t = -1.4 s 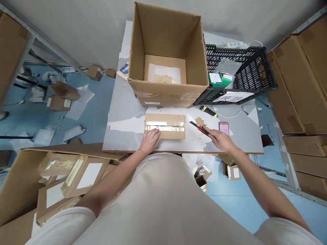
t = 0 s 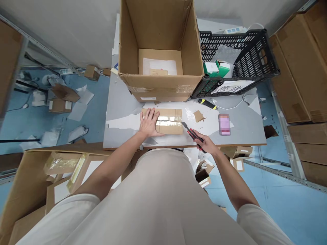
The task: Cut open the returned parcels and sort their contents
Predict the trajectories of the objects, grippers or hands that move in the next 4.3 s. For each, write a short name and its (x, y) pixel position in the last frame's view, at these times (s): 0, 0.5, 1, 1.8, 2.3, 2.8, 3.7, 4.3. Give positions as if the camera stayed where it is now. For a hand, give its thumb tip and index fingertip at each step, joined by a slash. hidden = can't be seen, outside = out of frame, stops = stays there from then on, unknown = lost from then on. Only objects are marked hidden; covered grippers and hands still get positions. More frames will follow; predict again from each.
red and black utility knife: (194, 135) (193, 140) (191, 148) (184, 116) (183, 129) (182, 138) (190, 130) (193, 133)
right hand: (194, 140)/(192, 129) (192, 143)/(190, 132) (192, 153)/(191, 142) (183, 114)/(186, 114) (181, 131)/(182, 129) (182, 136)/(183, 137) (189, 131)/(191, 123) (189, 132)/(187, 123)

